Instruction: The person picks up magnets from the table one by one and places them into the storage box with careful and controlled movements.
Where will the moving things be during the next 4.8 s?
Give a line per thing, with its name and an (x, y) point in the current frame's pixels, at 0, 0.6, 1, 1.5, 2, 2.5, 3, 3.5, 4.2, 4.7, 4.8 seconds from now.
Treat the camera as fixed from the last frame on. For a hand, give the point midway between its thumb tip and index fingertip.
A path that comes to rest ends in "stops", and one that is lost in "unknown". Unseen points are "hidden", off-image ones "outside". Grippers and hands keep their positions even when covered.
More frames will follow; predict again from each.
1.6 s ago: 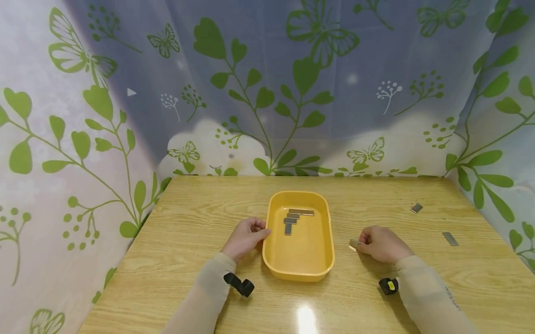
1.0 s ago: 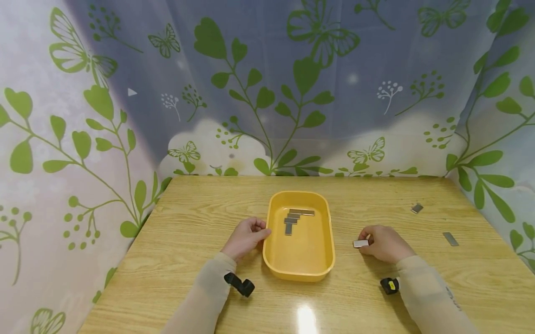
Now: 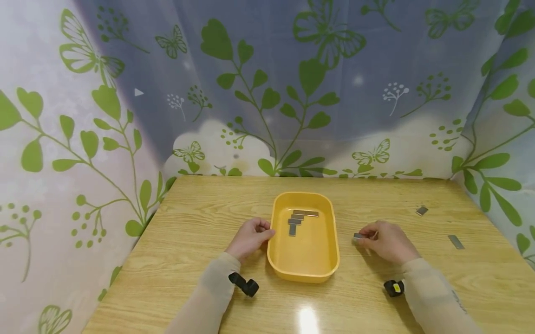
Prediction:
flat rectangular silver magnet: (359, 237) (353, 225) (338, 222) (315, 223) (293, 222) (286, 237) (288, 245) (291, 245) stops
right hand: (353, 234) (347, 224) (334, 222) (312, 223) (294, 230) (287, 234) (287, 239) (290, 240) stops

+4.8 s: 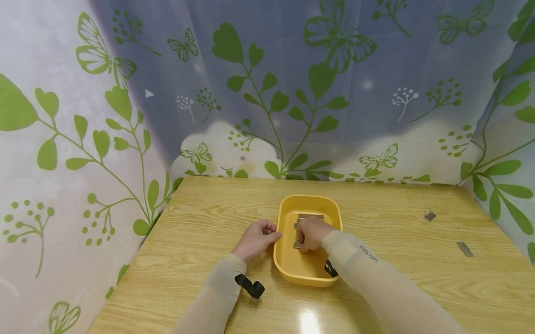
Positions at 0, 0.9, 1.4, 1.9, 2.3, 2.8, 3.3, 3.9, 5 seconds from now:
right hand: (300, 244) (301, 244) (302, 243) (307, 240) (306, 241) (304, 235) (331, 210) (416, 210) (458, 239)

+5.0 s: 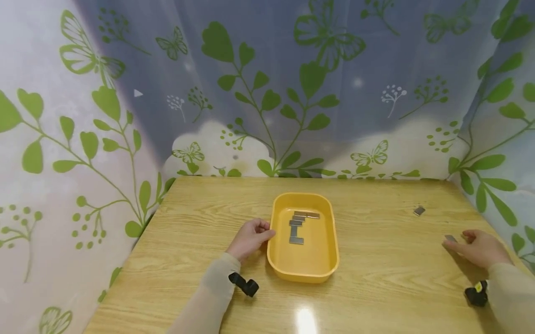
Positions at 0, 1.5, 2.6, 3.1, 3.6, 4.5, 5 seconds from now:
flat rectangular silver magnet: (452, 240) hidden hidden hidden hidden hidden (391, 252)

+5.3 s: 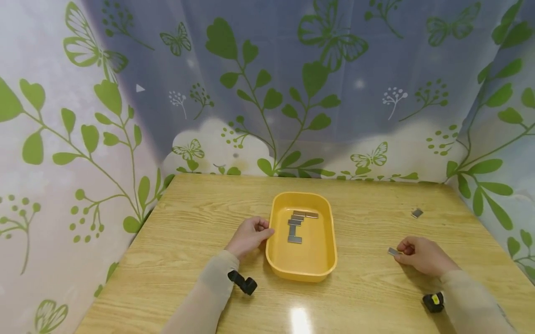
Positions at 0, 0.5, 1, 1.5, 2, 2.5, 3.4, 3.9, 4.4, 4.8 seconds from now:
flat rectangular silver magnet: (394, 252) (389, 249) (385, 248) (382, 247) (384, 246) (387, 248) (387, 249) (386, 249) (380, 246) (374, 241)
right hand: (389, 250) (384, 249) (380, 248) (378, 248) (378, 245) (377, 245) (377, 248) (378, 248) (372, 243) (366, 240)

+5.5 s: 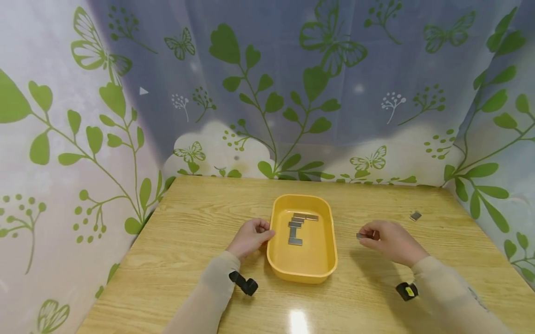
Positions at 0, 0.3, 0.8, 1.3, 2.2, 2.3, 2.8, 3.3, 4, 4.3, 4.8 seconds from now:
flat rectangular silver magnet: (362, 236) (351, 232) (339, 230) (322, 230) (310, 229) (309, 230) hidden hidden hidden hidden hidden
right hand: (355, 235) (345, 233) (332, 231) (316, 231) (311, 225) (310, 225) (310, 231) (309, 235) (302, 235) stops

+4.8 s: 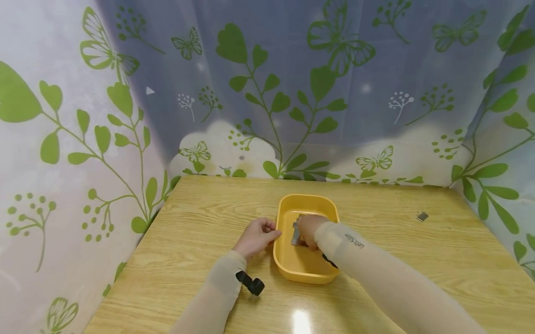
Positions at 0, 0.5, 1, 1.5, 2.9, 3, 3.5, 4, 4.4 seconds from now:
right hand: (308, 239) (297, 236) (295, 235) (296, 237) (296, 234) (296, 234) (296, 232) (315, 221) (354, 210)

